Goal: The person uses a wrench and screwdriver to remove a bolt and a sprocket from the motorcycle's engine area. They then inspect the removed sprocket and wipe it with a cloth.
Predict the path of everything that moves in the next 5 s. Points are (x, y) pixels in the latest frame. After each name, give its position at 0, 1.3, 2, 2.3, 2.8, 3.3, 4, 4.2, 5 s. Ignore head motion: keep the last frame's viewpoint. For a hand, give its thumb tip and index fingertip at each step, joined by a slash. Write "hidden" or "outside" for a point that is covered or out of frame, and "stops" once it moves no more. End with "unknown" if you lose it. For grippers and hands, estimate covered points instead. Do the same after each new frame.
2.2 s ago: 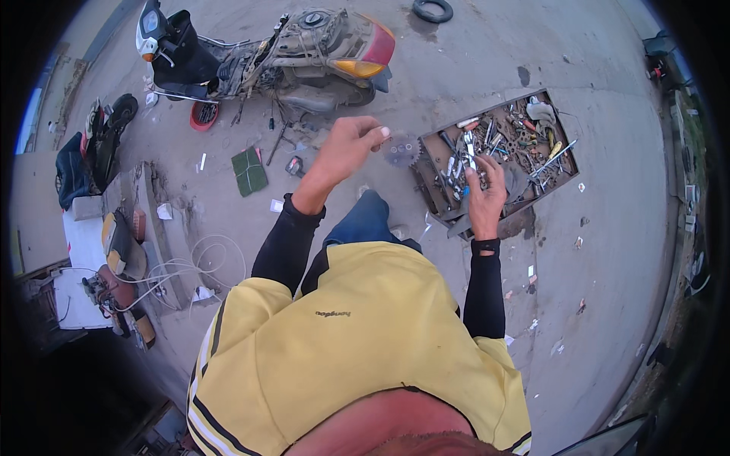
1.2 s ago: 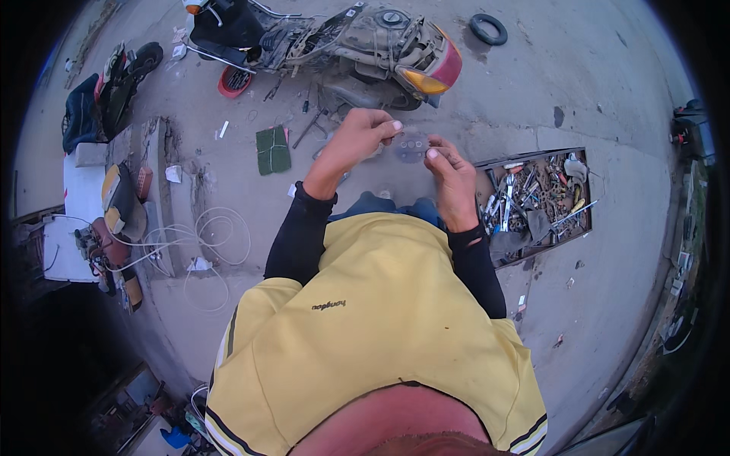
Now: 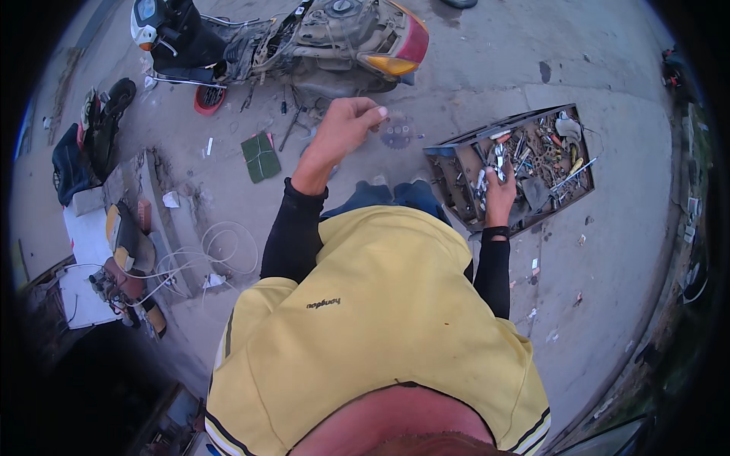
round toothed metal sprocket: (397, 131) (353, 90) (340, 102) (339, 100) (342, 107) (345, 114) (373, 94) (368, 80) (328, 78)
left hand: (383, 112)/(382, 122) (371, 77)/(374, 82) (357, 84)/(356, 89) (356, 84)/(354, 88) unknown
right hand: (489, 169)/(504, 164) (498, 205)/(505, 215) (494, 203)/(503, 210) (491, 201)/(500, 210) (484, 210)/(491, 214) (489, 205)/(494, 212) (492, 210)/(495, 218) (489, 202)/(494, 211) (463, 166)/(473, 173)

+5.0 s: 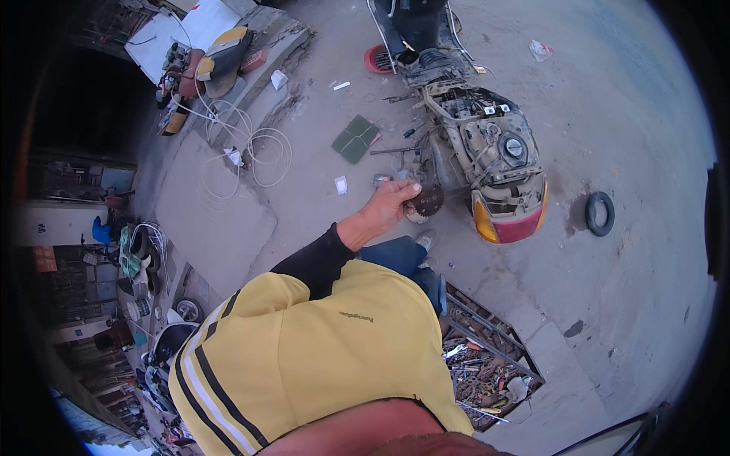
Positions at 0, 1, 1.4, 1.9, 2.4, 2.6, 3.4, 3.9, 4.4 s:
round toothed metal sprocket: (427, 198) (252, 145) (229, 133) (235, 83) (284, 23) outside outside (332, 0) (311, 14)
small thin metal tool: hidden hidden hidden hidden (305, 77) (315, 29) outside (342, 32) hidden
left hand: (415, 185)/(419, 193) (242, 140)/(246, 145) (220, 125)/(225, 132) (228, 76)/(231, 81) (281, 16)/(283, 21) outside outside outside (312, 9)/(310, 14)
right hand: (438, 321)/(438, 331) (402, 330)/(409, 343) (380, 274)/(378, 282) (347, 194)/(347, 202) (310, 65)/(312, 73) (315, 26)/(318, 31) outside (345, 29)/(348, 33) (317, 60)/(320, 63)

